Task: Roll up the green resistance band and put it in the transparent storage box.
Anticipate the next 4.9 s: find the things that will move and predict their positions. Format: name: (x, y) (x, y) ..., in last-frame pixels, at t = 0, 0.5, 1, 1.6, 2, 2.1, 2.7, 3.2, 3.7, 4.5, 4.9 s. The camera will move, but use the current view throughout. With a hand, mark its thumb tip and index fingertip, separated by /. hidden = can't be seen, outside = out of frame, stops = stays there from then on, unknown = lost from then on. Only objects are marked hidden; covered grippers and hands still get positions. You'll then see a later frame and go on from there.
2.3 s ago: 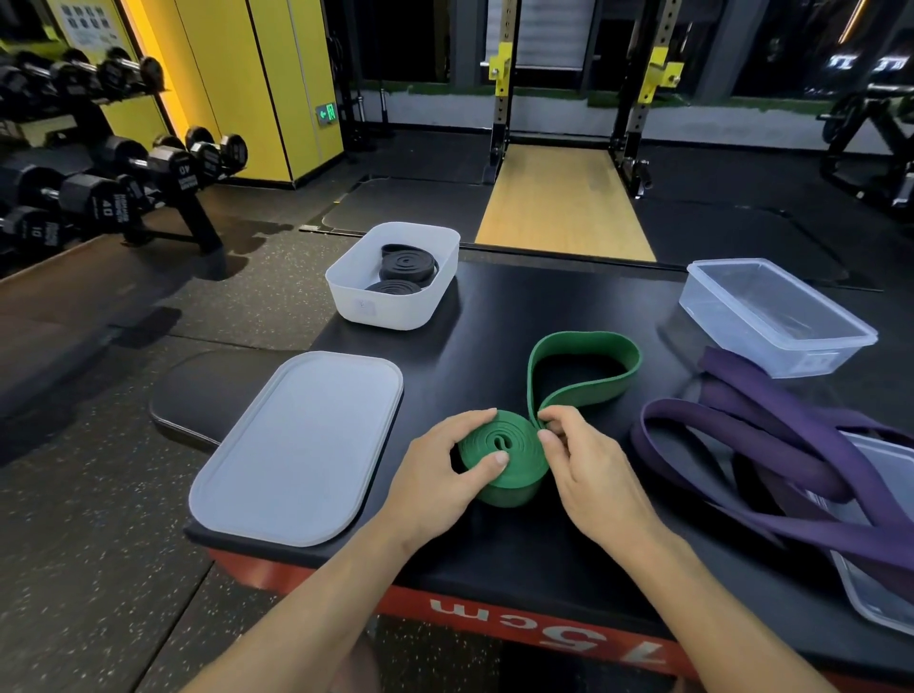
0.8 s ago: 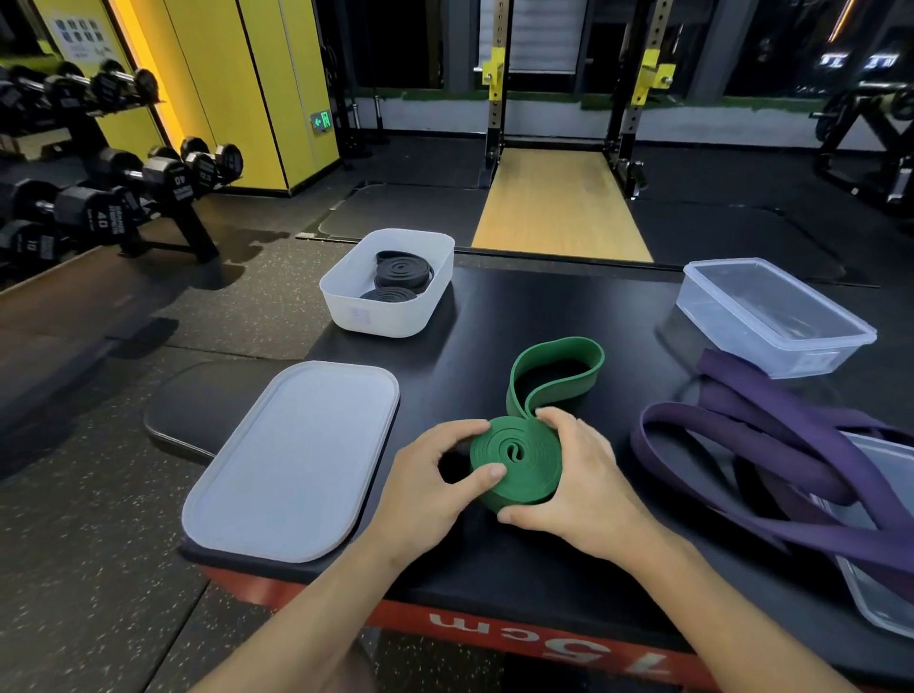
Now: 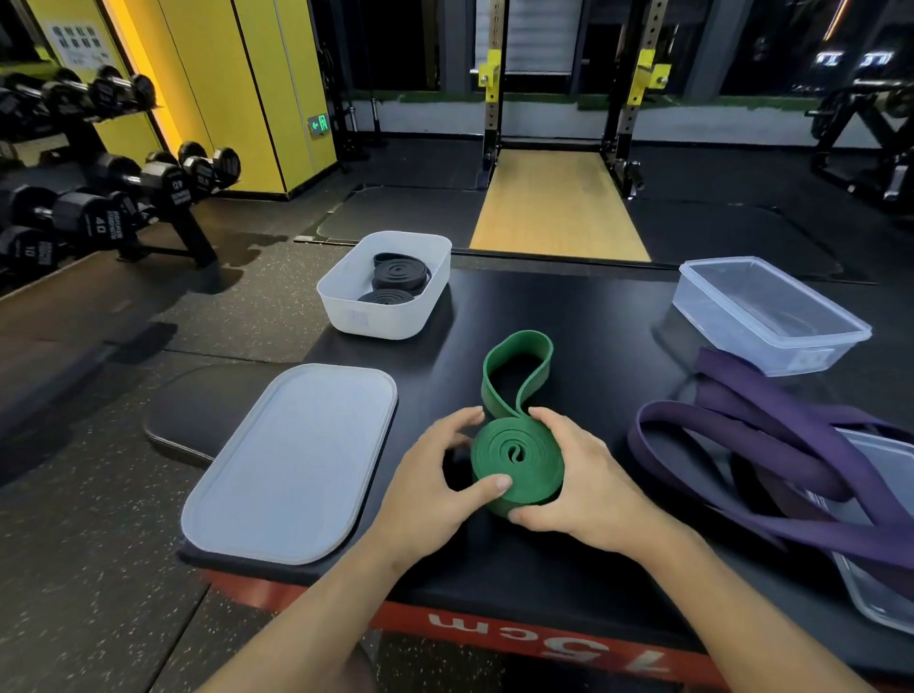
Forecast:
left hand: (506, 483)/(483, 418) (508, 485)/(499, 436) (507, 482)/(498, 430) (482, 423)/(532, 396) (500, 411)/(509, 412) (501, 409)/(505, 411) (471, 433)/(511, 388) (478, 432)/(501, 406) (471, 465)/(481, 429) (482, 477)/(481, 432) (480, 486)/(484, 444)
right hand: (507, 520)/(528, 406) (492, 523)/(542, 420) (527, 528)/(528, 399) (530, 523)/(520, 407) (527, 527)/(512, 418) (530, 528)/(514, 417) (527, 524)/(517, 405) (509, 506)/(525, 399) (504, 498)/(534, 396) (548, 508)/(526, 408) (544, 511)/(534, 410)

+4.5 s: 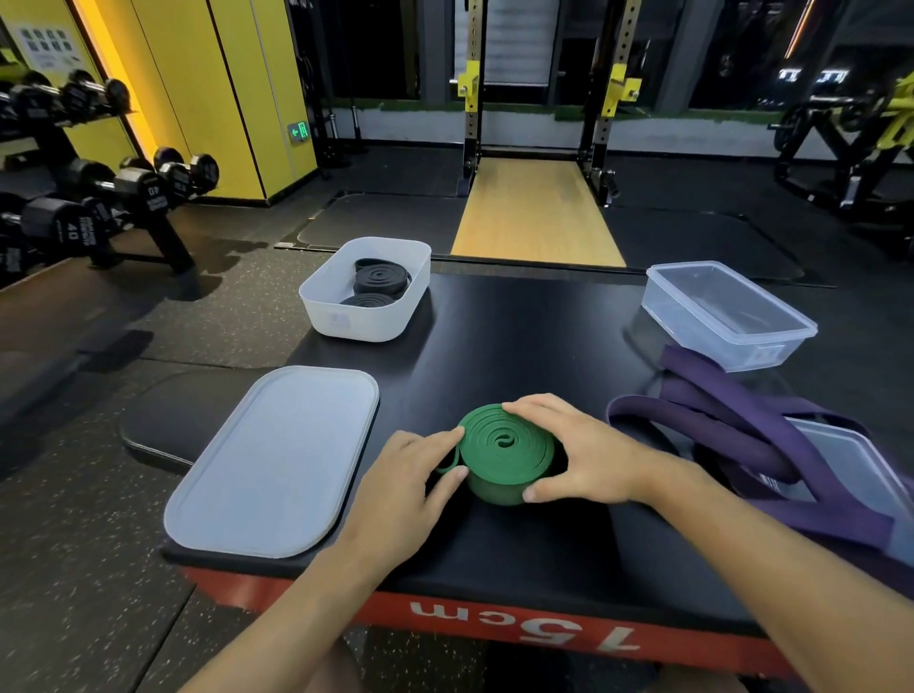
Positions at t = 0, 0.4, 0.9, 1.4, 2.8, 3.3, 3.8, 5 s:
green resistance band: (506, 451) (506, 452) (508, 456) (510, 460) (516, 471) (518, 470) (528, 464) (746, 345)
left hand: (461, 470)/(459, 428) (458, 479)/(462, 439) (479, 497)/(467, 423) (486, 504)/(468, 422) (517, 520)/(478, 411) (517, 526)/(499, 430) (513, 511)/(512, 413) (724, 372)/(716, 307)
right hand: (523, 497)/(502, 405) (519, 500)/(510, 406) (492, 510)/(529, 425) (519, 511)/(507, 411) (524, 536)/(511, 415) (533, 538)/(507, 409) (540, 510)/(509, 411) (751, 375)/(728, 294)

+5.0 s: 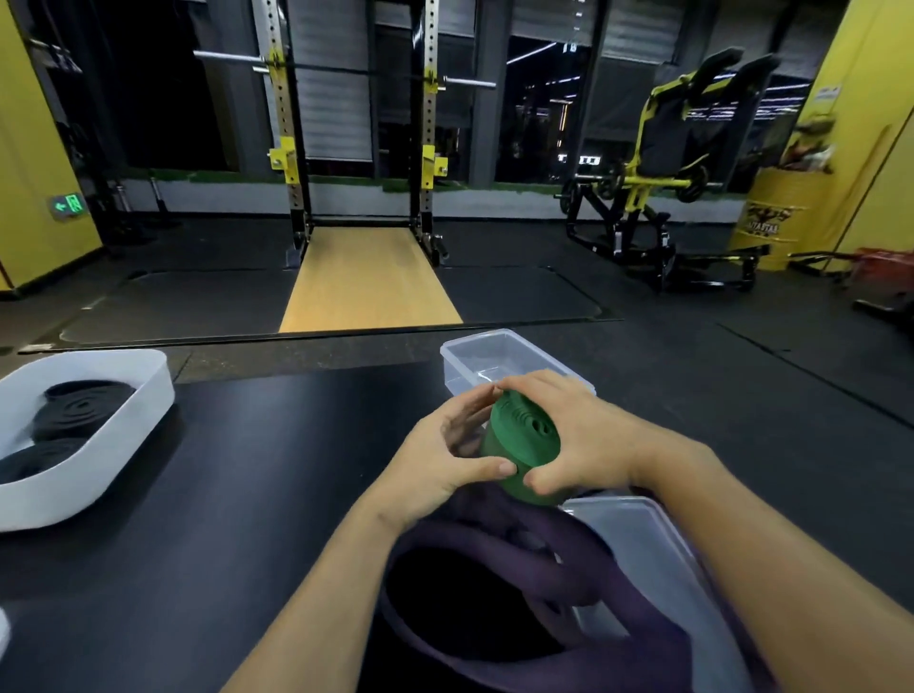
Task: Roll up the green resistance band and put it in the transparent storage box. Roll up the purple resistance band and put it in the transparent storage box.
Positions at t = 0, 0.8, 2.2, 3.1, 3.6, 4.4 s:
green resistance band: (523, 440) (534, 359) (496, 368) (501, 370) (501, 372) (509, 378)
purple resistance band: (536, 579) (536, 579) (536, 579) (536, 579) (536, 579) (550, 551)
transparent storage box: (503, 366) (503, 366) (515, 385) (517, 389) (518, 388) (519, 399)
left hand: (507, 478)/(491, 396) (541, 429)/(528, 391) (531, 426)/(517, 421) (534, 430)/(507, 419) (533, 431)/(510, 420) (502, 432)/(497, 434)
right hand: (528, 483)/(496, 382) (526, 372)/(517, 327) (481, 376)/(510, 355) (483, 379)/(508, 350) (489, 386)/(505, 373) (524, 406)/(514, 409)

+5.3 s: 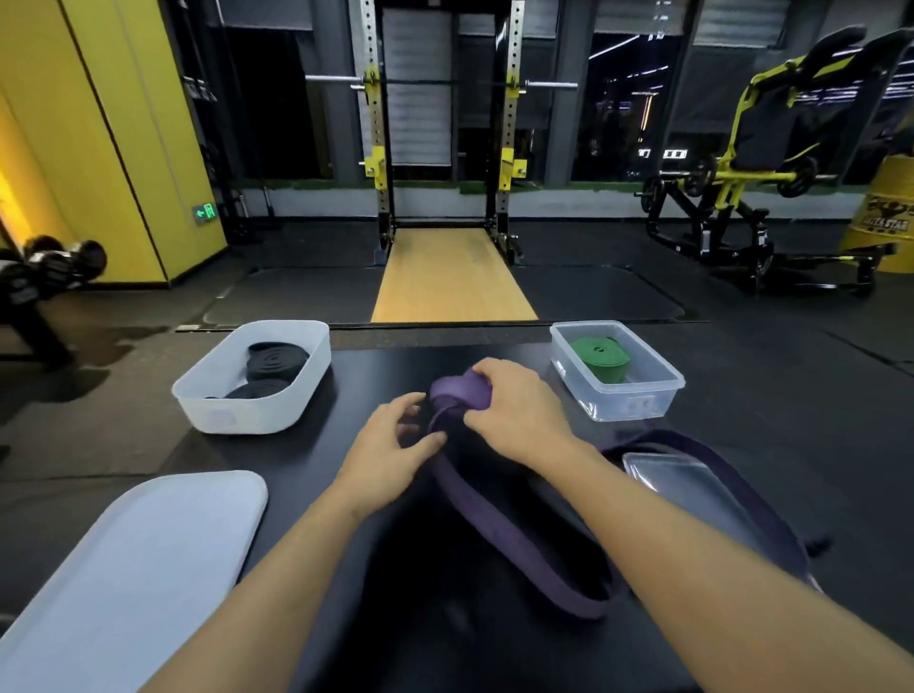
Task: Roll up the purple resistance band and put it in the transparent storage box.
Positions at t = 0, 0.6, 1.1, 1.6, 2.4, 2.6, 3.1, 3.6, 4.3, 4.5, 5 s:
purple resistance band: (493, 479) (419, 514) (446, 505) (447, 505) (438, 508) (441, 509) (442, 508) (421, 498) (422, 485) stops
left hand: (440, 434)/(430, 393) (344, 457)/(345, 448) (348, 475)/(359, 448) (335, 472)/(354, 449) (310, 462)/(322, 443) (333, 467)/(338, 447) (328, 467)/(326, 443) (333, 467)/(338, 449) (337, 459)/(335, 447) stops
right hand: (468, 412)/(467, 379) (402, 452)/(397, 452) (494, 499)/(503, 487) (514, 504)/(519, 484) (534, 540)/(502, 498) (468, 482)/(506, 477) (529, 510)/(524, 488) (485, 394)/(478, 388) (438, 434)/(501, 401) (425, 475)/(471, 426) (447, 502)/(460, 499)

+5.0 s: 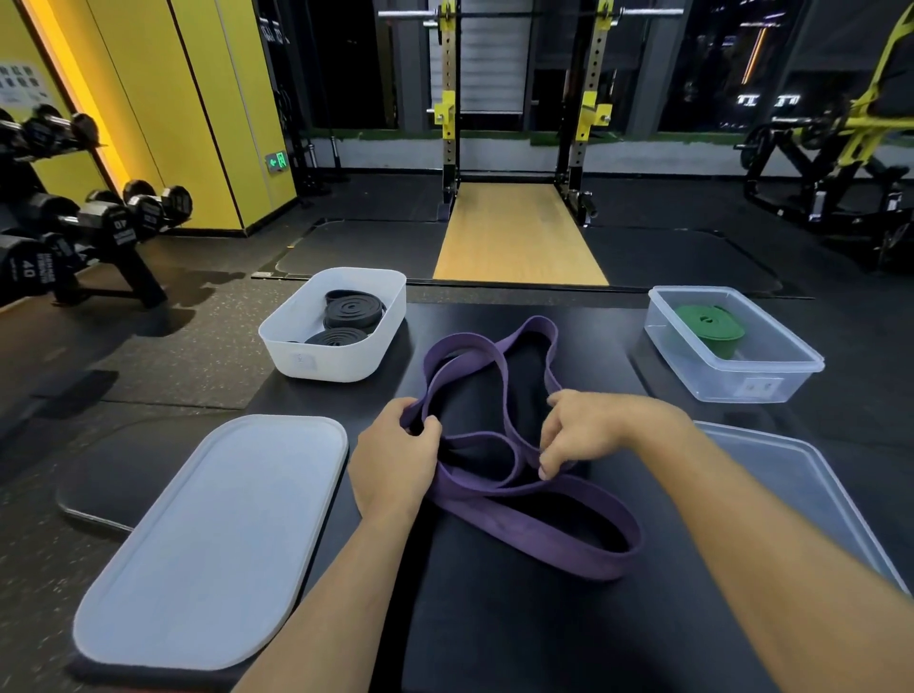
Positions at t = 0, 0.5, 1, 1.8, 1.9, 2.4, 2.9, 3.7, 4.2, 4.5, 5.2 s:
purple resistance band: (514, 451) (509, 447) (505, 444) (509, 429) (507, 431) (508, 435) (512, 419) (523, 403) (519, 409) (520, 411) (493, 407)
left hand: (427, 414)/(419, 400) (427, 414)/(421, 403) (430, 406)/(418, 397) (425, 392)/(397, 410) (428, 393)/(405, 409) (404, 390)/(400, 436) (433, 414)/(445, 415) (411, 450)/(439, 425) (469, 444)/(455, 431) (462, 430)/(458, 456) (475, 443)/(479, 449)
right hand: (539, 474)/(552, 472) (641, 323)/(640, 334) (570, 321)/(598, 298) (579, 346)/(602, 327) (576, 359)/(598, 338) (543, 421)/(542, 415) (524, 436)/(532, 446) (572, 425)/(565, 436) (521, 446)/(527, 447) (519, 452)/(523, 440) (518, 441)/(498, 438)

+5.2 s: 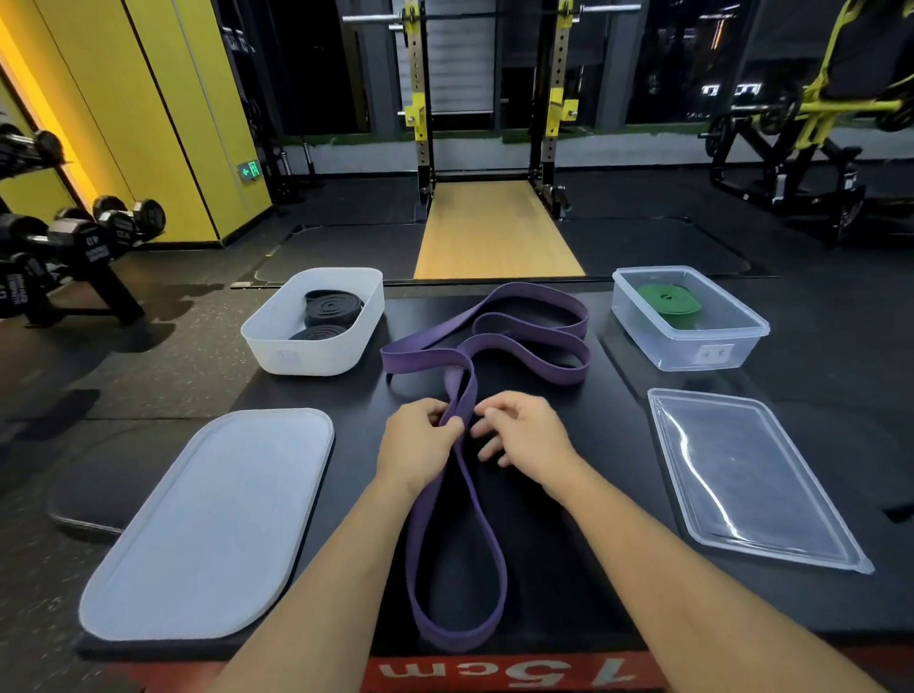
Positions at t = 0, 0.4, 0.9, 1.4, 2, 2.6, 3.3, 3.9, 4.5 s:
purple resistance band: (468, 386) (462, 384) (453, 385) (444, 380) (446, 378) (438, 376) (447, 386) (479, 374) (474, 387)
left hand: (454, 420)/(457, 426) (453, 415)/(458, 390) (438, 420)/(444, 378) (433, 420)/(456, 407) (427, 413)/(428, 365) (434, 415)/(436, 371) (437, 418)/(434, 383) (497, 383)/(499, 404) (492, 455)/(498, 440)
right hand: (493, 416)/(474, 415) (487, 386)/(475, 358) (491, 348)/(470, 329) (465, 339)/(486, 340) (554, 333)/(583, 327) (439, 320)/(441, 313) (447, 421)/(467, 404) (479, 435)/(505, 435) (502, 468)/(473, 440)

